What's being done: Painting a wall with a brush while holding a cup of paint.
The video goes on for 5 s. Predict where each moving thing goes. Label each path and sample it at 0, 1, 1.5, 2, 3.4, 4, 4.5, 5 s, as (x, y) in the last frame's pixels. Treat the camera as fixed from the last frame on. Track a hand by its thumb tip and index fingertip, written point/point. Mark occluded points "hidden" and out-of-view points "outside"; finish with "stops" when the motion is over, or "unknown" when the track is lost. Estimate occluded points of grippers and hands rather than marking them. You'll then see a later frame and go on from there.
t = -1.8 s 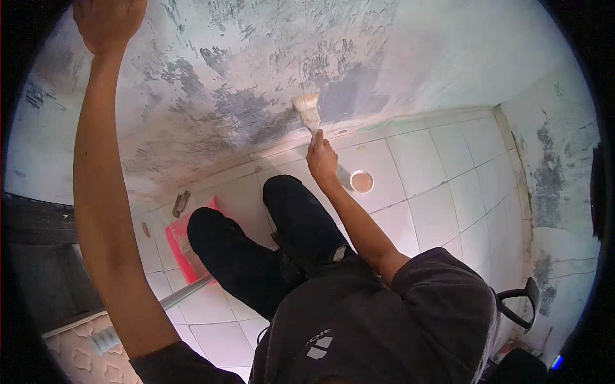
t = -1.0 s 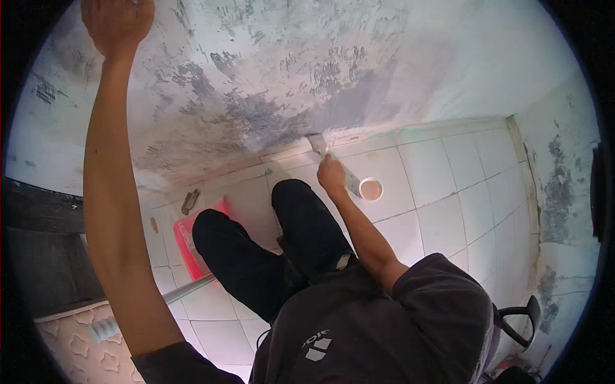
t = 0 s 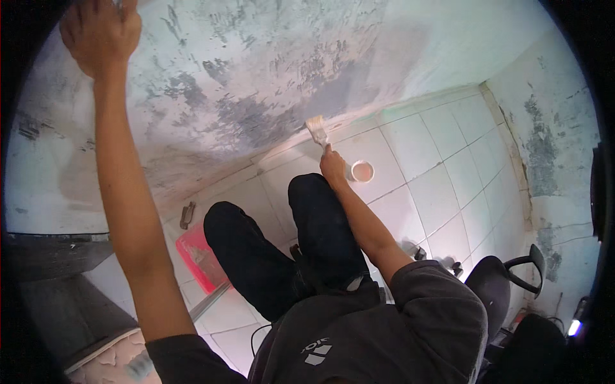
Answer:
paint brush: (319, 133) (387, 166) (389, 186) (382, 182) (343, 199) (337, 193) stops
white cup of paint: (361, 172) (361, 172) (358, 176) (348, 182) (333, 195) stops
right hand: (324, 154)/(329, 145) (379, 177)/(378, 187) (382, 197)/(380, 206) (378, 197)/(377, 206) (352, 205)/(358, 212) (345, 194)/(349, 200) stops

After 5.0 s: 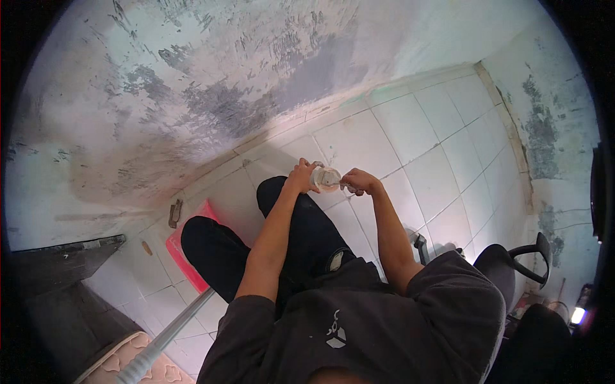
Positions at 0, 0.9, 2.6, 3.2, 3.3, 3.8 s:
paint brush: (332, 180) (335, 180) (305, 144) (296, 132) (290, 128) (273, 138)
left hand: (317, 193)/(318, 164) (318, 195)/(319, 164) (247, 123)/(237, 110) (278, 69)/(266, 54) (248, 66)/(234, 54) unknown
right hand: (342, 181)/(343, 188) (350, 190)/(353, 186) (315, 158)/(321, 167) (309, 141)/(309, 152) (303, 139)/(303, 152) (287, 149)/(291, 158)

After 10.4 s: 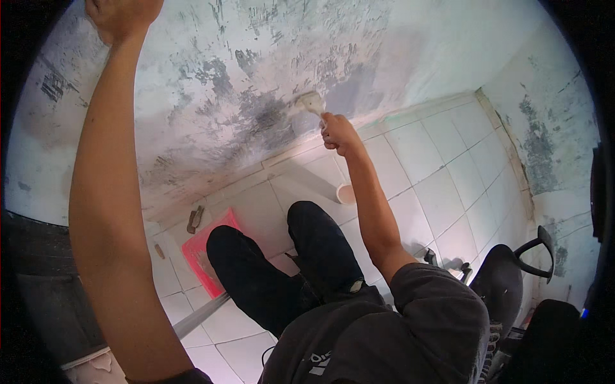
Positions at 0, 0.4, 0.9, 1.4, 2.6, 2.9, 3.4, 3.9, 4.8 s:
paint brush: (314, 105) (327, 60) (312, 115) (331, 95) (337, 131) (351, 81) (385, 15) (356, 85) (357, 93)
right hand: (323, 115)/(325, 126) (340, 85)/(339, 103) (322, 128)/(325, 139) (337, 111)/(335, 116) (343, 132)/(346, 140) (359, 92)/(360, 101) (398, 37)/(398, 53) (365, 100)/(370, 110) (373, 112)/(374, 111)

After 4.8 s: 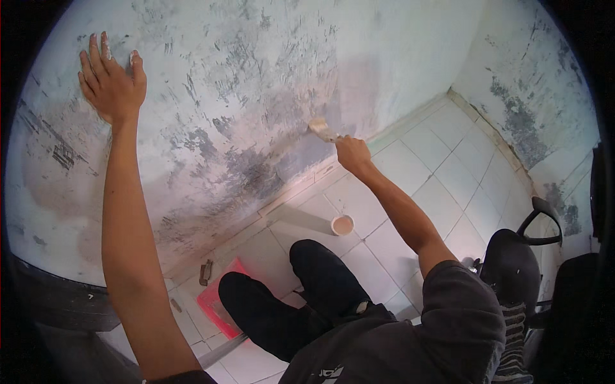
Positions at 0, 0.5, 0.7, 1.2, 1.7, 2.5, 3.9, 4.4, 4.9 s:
paint brush: (325, 132) (325, 81) (327, 58) (322, 123) (326, 91) (323, 131) (334, 104) (344, 109) (345, 16)
right hand: (343, 145)/(344, 144) (346, 99)/(345, 96) (348, 87)/(350, 78) (338, 140)/(338, 137) (347, 107)/(346, 105) (342, 144)/(342, 143) (355, 124)/(353, 122) (365, 117)/(364, 117) (370, 42)/(369, 35)

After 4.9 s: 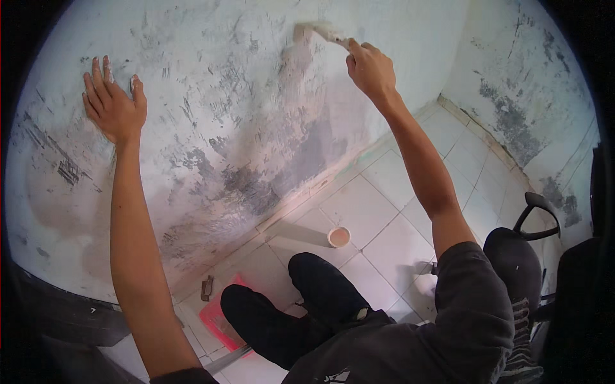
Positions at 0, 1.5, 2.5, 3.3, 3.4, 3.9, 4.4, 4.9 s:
paint brush: (328, 35) (358, 219) (342, 238) stops
left hand: (135, 71)/(109, 55) (194, 169)/(188, 158) (339, 257)/(325, 231) stops
right hand: (352, 58)/(352, 51) (369, 227)/(370, 232) (352, 237)/(359, 241) (354, 236)/(359, 242) (355, 236)/(360, 242) (354, 242)/(356, 248) (355, 245)/(357, 243) (353, 247)/(355, 243)

